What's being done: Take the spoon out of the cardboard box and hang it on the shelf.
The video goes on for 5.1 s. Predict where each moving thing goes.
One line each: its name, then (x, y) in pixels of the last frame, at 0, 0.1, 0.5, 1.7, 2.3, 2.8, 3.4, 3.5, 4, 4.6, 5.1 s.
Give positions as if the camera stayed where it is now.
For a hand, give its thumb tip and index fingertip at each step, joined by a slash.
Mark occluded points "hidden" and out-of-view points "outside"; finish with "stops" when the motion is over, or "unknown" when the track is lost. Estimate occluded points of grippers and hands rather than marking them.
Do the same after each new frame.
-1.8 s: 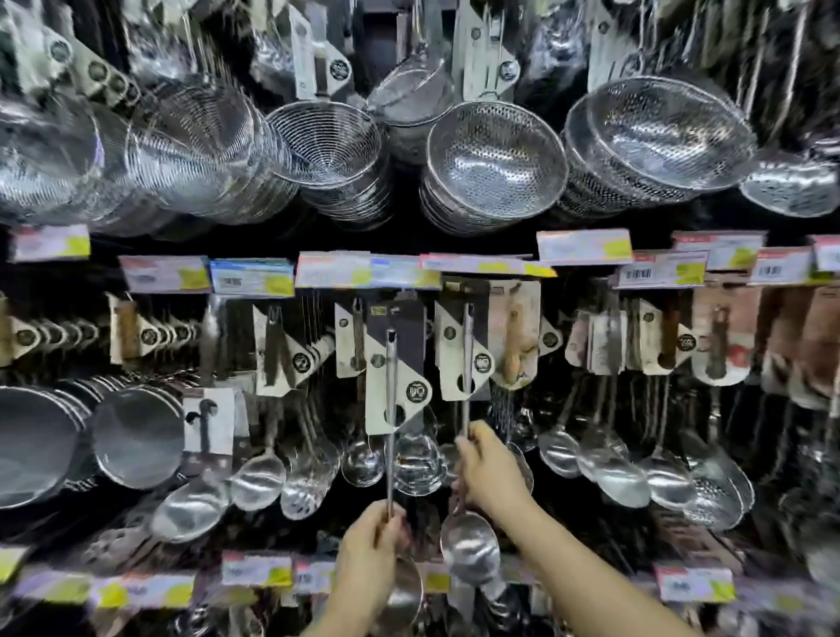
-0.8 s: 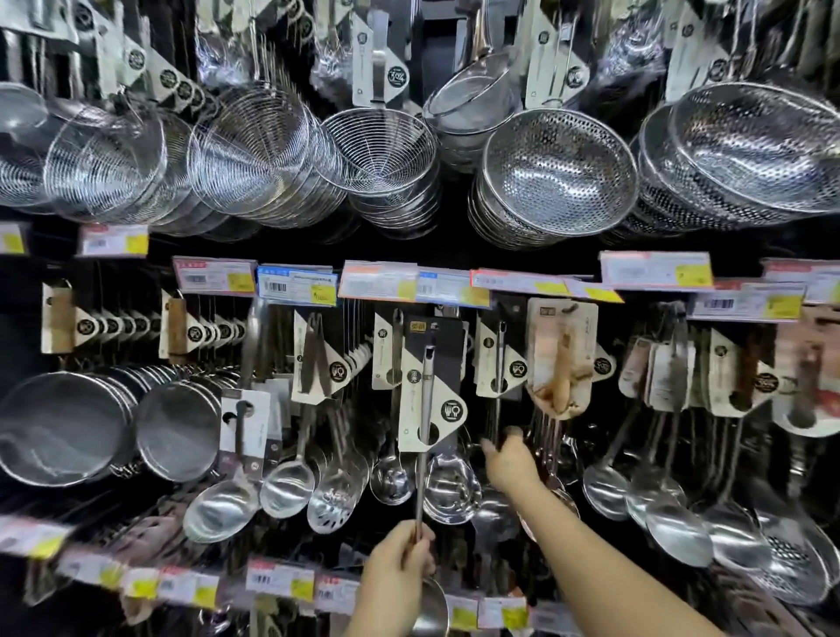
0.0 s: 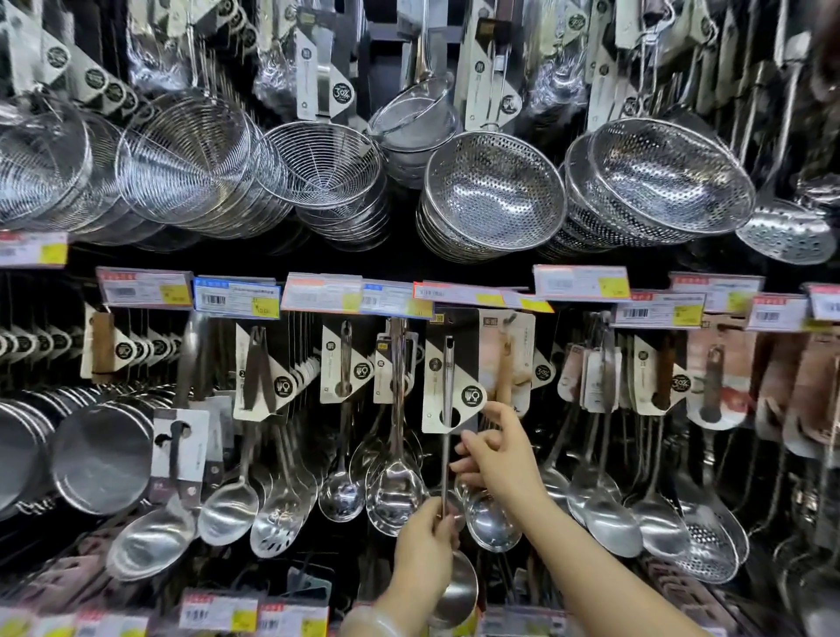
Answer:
steel ladle with card label: (445, 466) (446, 464) (452, 464) (441, 427) (454, 433) hidden hidden hidden hidden hidden hidden
left hand: (447, 516)/(464, 517) (448, 515)/(466, 514) (456, 512)/(474, 508) (461, 489)/(447, 460) outside outside unknown
right hand: (463, 428)/(473, 404) (463, 429)/(473, 406) (474, 432)/(481, 419) (430, 450)/(444, 418) outside outside unknown

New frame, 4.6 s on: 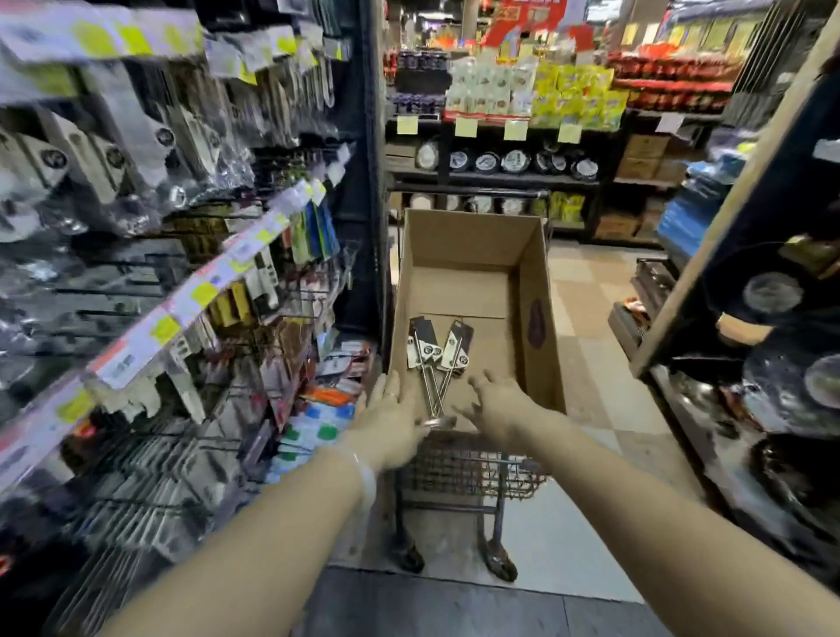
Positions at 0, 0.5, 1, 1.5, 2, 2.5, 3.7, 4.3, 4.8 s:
steel ladle with card label: (428, 373) (428, 373) (425, 369) (426, 347) (416, 343) (417, 337) outside hidden hidden
steel ladle with card label: hidden hidden hidden (435, 359) (432, 381) (425, 375) outside hidden hidden
left hand: (425, 419)/(411, 372) (431, 371)/(418, 361) (425, 375)/(412, 372) (430, 363)/(429, 365) (420, 362)/(426, 358) (419, 358)/(429, 348) outside unknown
right hand: (455, 401)/(472, 380) (441, 367)/(445, 370) (421, 381)/(426, 389) (423, 362)/(431, 359) (426, 383)/(426, 386) (422, 374)/(416, 373) outside unknown

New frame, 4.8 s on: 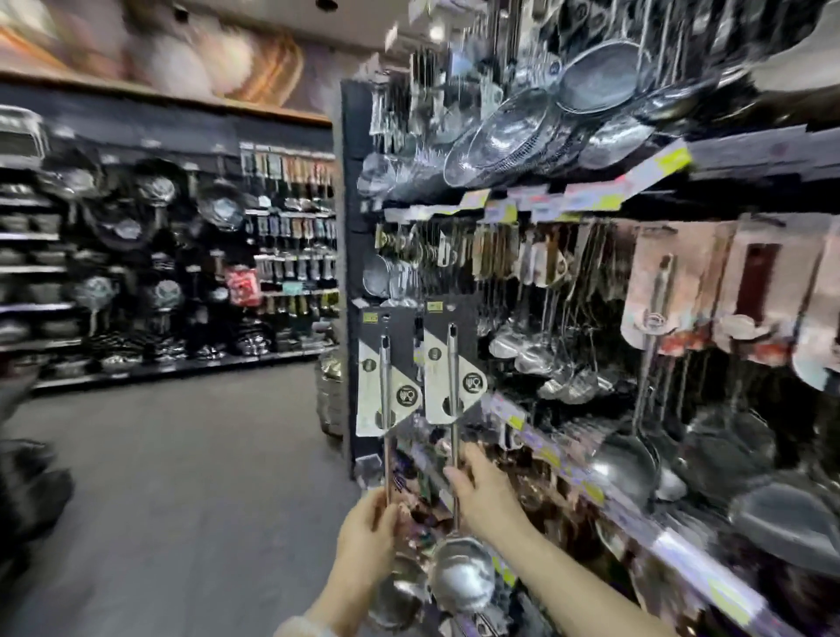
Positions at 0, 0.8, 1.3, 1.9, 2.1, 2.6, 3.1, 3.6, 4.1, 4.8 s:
steel ladle with card label: (387, 462) (385, 332) (413, 299) (420, 290) (422, 288) (425, 284) (426, 284) (431, 293) (427, 278) (453, 281)
steel ladle with card label: (455, 449) (416, 321) (441, 284) (444, 285) (447, 284) (450, 284) (471, 287) (456, 277) hidden hidden
left hand: (397, 501)/(408, 508) (382, 354)/(384, 354) (411, 321)/(411, 319) (419, 310)/(419, 308) (423, 307)/(421, 306) (427, 302)/(427, 302) (429, 302)/(428, 301) (430, 313)/(430, 312) (441, 305)/(441, 303) (463, 305)/(458, 302)
right hand: (453, 463)/(456, 446) (415, 331)/(412, 333) (441, 293)/(440, 297) (444, 294)/(442, 299) (446, 292)/(444, 297) (449, 293)/(446, 296) (468, 296)/(474, 295) (452, 280)/(467, 282) (435, 267)/(443, 244) (464, 268)/(484, 250)

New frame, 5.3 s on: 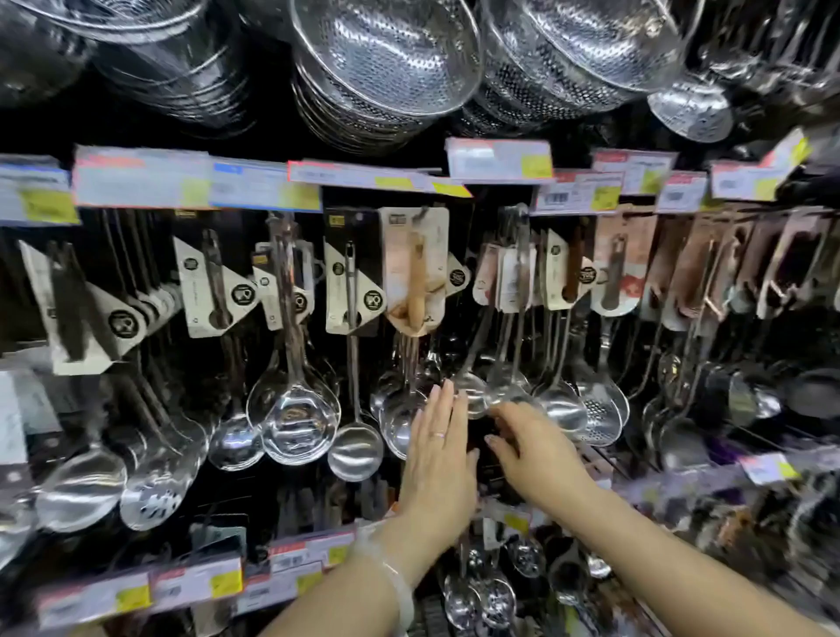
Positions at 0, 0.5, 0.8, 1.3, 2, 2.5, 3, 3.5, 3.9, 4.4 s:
left hand: (473, 441)/(462, 385) outside outside outside outside outside outside outside outside outside
right hand: (484, 433)/(480, 405) outside outside outside outside outside outside outside outside outside

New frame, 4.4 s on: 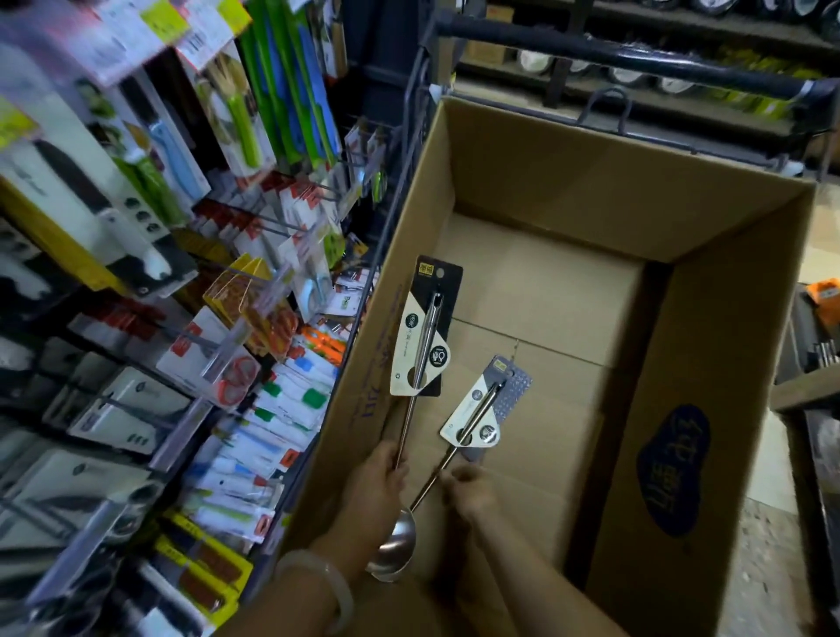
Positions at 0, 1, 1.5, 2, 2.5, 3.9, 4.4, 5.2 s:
steel ladle with card label: (408, 418) (234, 382) hidden hidden hidden hidden hidden hidden
steel ladle with card label: (448, 458) (394, 329) hidden hidden hidden hidden hidden hidden
left hand: (402, 462)/(410, 452) (261, 484)/(270, 480) unknown
right hand: (434, 470)/(442, 484) (383, 361)/(373, 355) unknown

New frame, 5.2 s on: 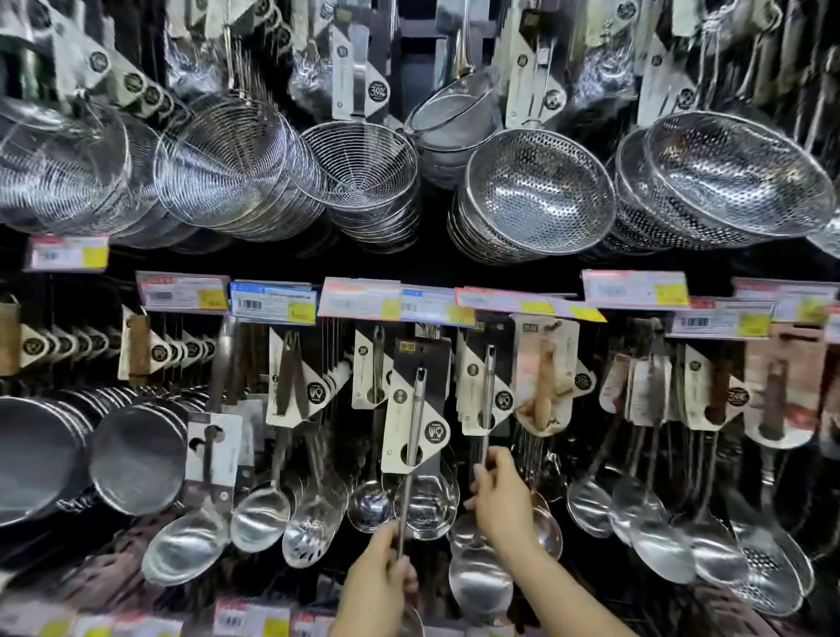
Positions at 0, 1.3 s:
steel ladle with card label: (407, 499) (490, 465)
left hand: (398, 561)/(418, 538) (489, 525)/(502, 498)
right hand: (480, 464)/(476, 459) (480, 425)/(513, 375)

